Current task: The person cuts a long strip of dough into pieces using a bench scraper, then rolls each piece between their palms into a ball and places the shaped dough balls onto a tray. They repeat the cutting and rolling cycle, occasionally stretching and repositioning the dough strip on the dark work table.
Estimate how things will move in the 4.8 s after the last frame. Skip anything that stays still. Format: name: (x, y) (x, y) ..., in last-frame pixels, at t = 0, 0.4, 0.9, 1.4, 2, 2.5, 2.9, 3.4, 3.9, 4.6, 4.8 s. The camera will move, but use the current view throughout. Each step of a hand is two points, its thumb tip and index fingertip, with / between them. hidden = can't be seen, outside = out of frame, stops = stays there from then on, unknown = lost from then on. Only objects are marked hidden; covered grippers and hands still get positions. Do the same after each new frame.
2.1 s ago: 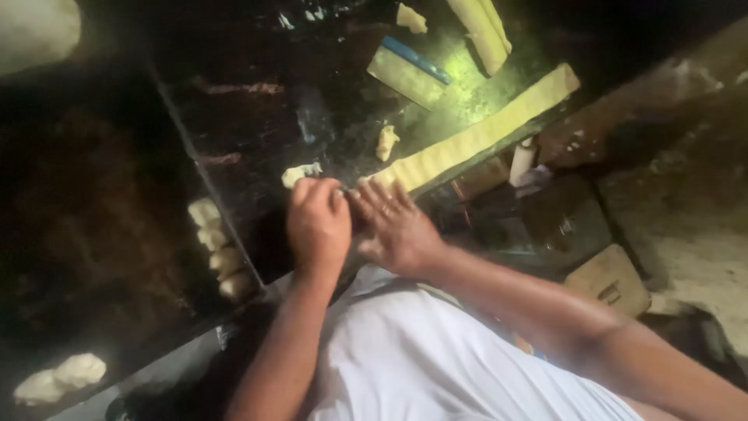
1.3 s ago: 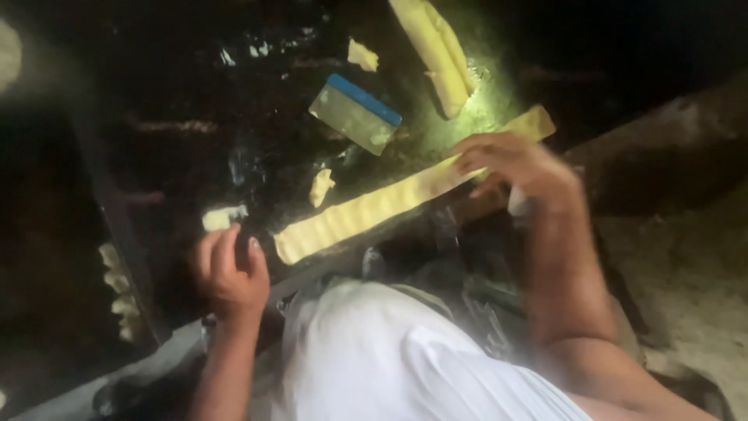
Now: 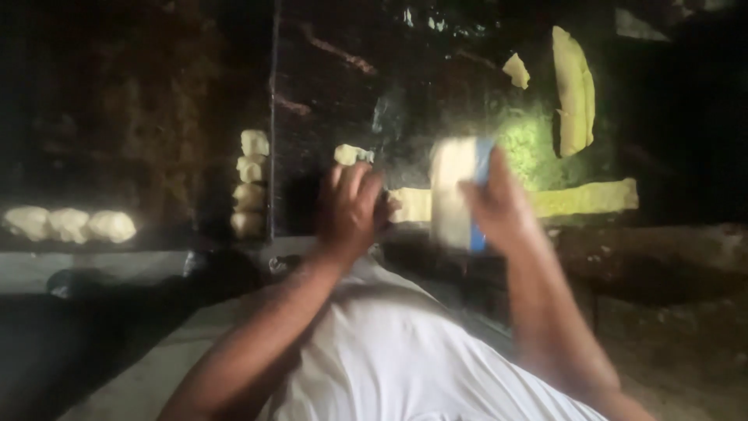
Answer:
bench scraper with blue handle: (460, 193) (461, 216) (546, 208) (636, 201) (648, 181) (482, 152) stops
small dough piece: hidden (415, 210) (415, 210) (415, 210) (415, 210) (351, 223) (392, 240) (360, 236) (330, 170) (342, 181) (384, 191)
left hand: (401, 202)/(382, 173) (403, 198)/(386, 171) (399, 192)/(384, 167) (399, 190)/(391, 176) (353, 206)/(350, 195) (329, 227)/(329, 194) (379, 259)/(381, 227) (357, 244)/(349, 232) (343, 185)/(328, 168) (341, 197)/(339, 184) (394, 220)/(379, 195)
right hand: (464, 185)/(500, 146) (470, 204)/(488, 174) (545, 184)/(564, 162) (630, 182)/(644, 170) (658, 177)/(670, 170) (499, 99)/(507, 70) (420, 243)/(403, 214) (388, 223)/(381, 209) (374, 192)/(376, 191) (400, 191)/(384, 176) (406, 185)/(406, 161)

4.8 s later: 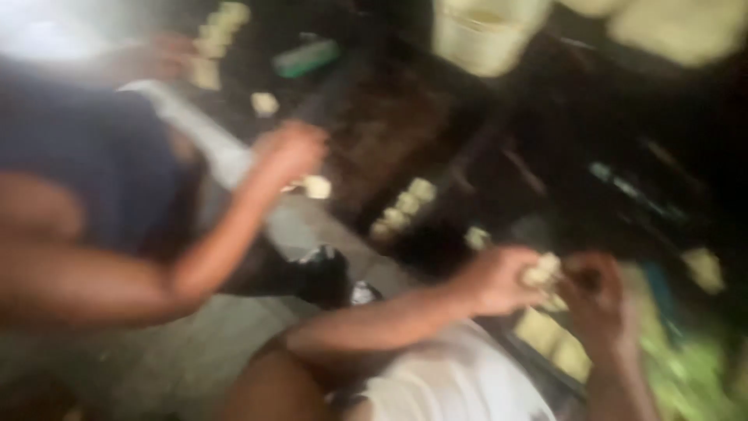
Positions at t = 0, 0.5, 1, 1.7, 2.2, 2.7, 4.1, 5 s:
small dough piece: (542, 275) (554, 266) (578, 272) (548, 274) (531, 279) (513, 259) (459, 173) (460, 179)
small dough piece: (539, 331) (539, 331) (539, 331) (539, 331) (539, 331) (539, 331) (539, 331) (522, 291)
left hand: (548, 295)/(545, 271) (543, 262)/(558, 263) (560, 278)/(554, 273) (543, 274)/(550, 277) (526, 272)/(522, 256) (470, 241)/(471, 229) (458, 175)/(466, 169) (519, 296)/(526, 286)
right hand: (560, 284)/(572, 267) (528, 297)/(551, 276) (579, 268)/(575, 254) (538, 302)/(555, 291) (537, 283)/(534, 271) (521, 271)/(522, 248) (625, 307)/(621, 299) (580, 317)/(577, 307)

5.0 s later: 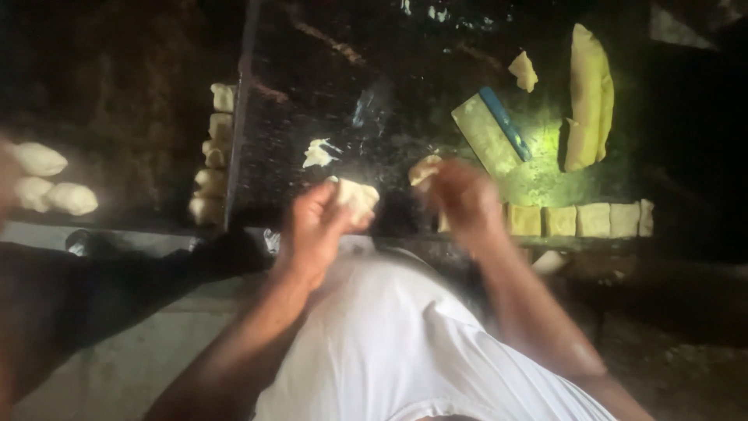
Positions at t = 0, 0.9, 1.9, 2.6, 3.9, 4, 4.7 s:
bench scraper with blue handle: (491, 131) (325, 135) (407, 109) stops
small dough piece: (355, 200) (205, 149) (363, 199) (369, 202) (382, 193) (374, 188) (351, 192)
pale blob of butter: (319, 153) (319, 166) (346, 201) hidden hidden hidden hidden
left hand: (356, 205)/(363, 188) (203, 167)/(194, 139) (362, 207)/(335, 155) (354, 197)/(352, 184) (368, 211)/(379, 188) (366, 203)/(374, 187) (289, 189)/(272, 148)
right hand: (426, 188)/(422, 178) (338, 142)/(349, 114) (386, 169)/(379, 167) (388, 219)/(386, 212) (392, 223)/(391, 210) (383, 222)/(383, 210) (343, 189)/(343, 184)

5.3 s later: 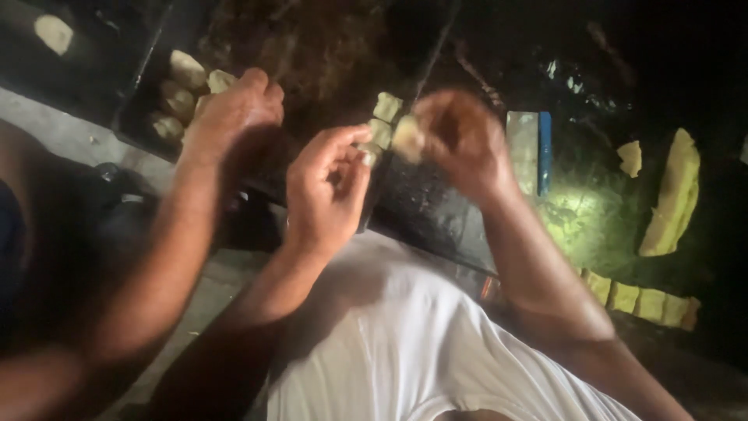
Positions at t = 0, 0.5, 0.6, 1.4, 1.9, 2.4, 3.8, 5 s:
small dough piece: (409, 138) hidden hidden hidden (381, 76) stops
small dough piece: hidden hidden hidden (559, 265) (484, 201) (463, 186) (531, 222) (528, 223)
left hand: (366, 156)/(368, 130) (380, 103)/(383, 78) (396, 86)/(404, 68) (469, 87)/(482, 43) (492, 211)/(491, 202) (468, 195)/(464, 181) (528, 216)/(544, 212) (533, 236)/(541, 220)
right hand: (408, 138)/(421, 113) (485, 104)/(475, 97) (512, 145)/(504, 131) (576, 268)/(591, 253) (565, 223)/(568, 206) (490, 215)/(494, 207) (520, 255)/(553, 229) (535, 254)/(558, 250)

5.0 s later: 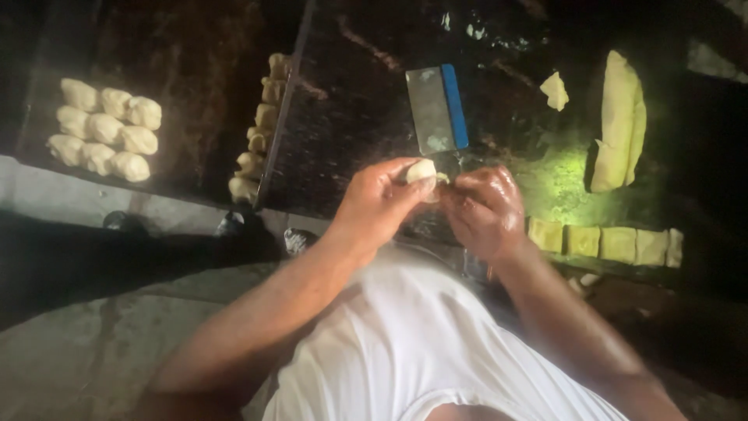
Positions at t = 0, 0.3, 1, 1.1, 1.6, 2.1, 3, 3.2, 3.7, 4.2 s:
bench scraper with blue handle: (437, 109) (437, 109) (437, 109) (437, 109) (437, 109) (437, 109) (437, 109) (437, 109) (440, 100) (538, 69)
small dough piece: (422, 175) (401, 186) (307, 153) (283, 141) (278, 90) (274, 49) (279, 40) stops
small dough piece: (506, 230) (506, 230) (506, 230) (506, 230) (506, 230) (506, 230) (506, 230) (504, 231) (369, 160) (329, 166)
left hand: (424, 186)/(434, 169) (399, 190)/(406, 181) (166, 160)/(127, 109) (160, 155)/(123, 108) (213, 61)/(208, 39) (276, 48)/(281, 35) (295, 14)/outside (380, 126)/(384, 105) (358, 159)/(362, 149) (319, 174)/(326, 151)
right hand: (437, 205)/(450, 195) (415, 176)/(402, 157) (320, 146)/(318, 140) (295, 143)/(298, 133) (310, 23)/outside (470, 161)/(469, 152) (546, 214)/(546, 197) (521, 236)/(528, 231) (438, 129)/(472, 83) (543, 69)/(549, 66)

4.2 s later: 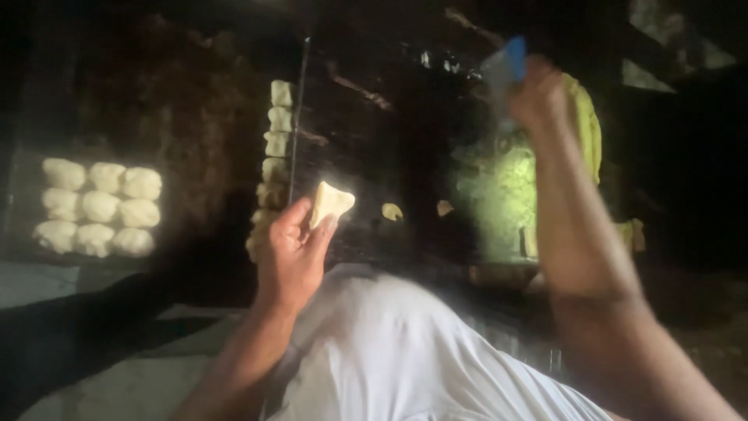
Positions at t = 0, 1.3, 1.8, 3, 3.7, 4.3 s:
bench scraper with blue handle: (505, 80) (414, 199) (395, 160) stops
small dough piece: (331, 203) (394, 202) (373, 205) (414, 223) (439, 208) (420, 216)
left hand: (335, 220)/(337, 196) (379, 197)/(392, 180) (378, 223)/(350, 172) (424, 224)/(430, 218) (449, 233)/(439, 238) (436, 222)/(441, 207)
right hand: (514, 83)/(517, 78) (416, 188)/(417, 169) (408, 184)/(396, 178) (442, 223)/(446, 208) (450, 222)/(444, 200) (453, 227)/(449, 228)

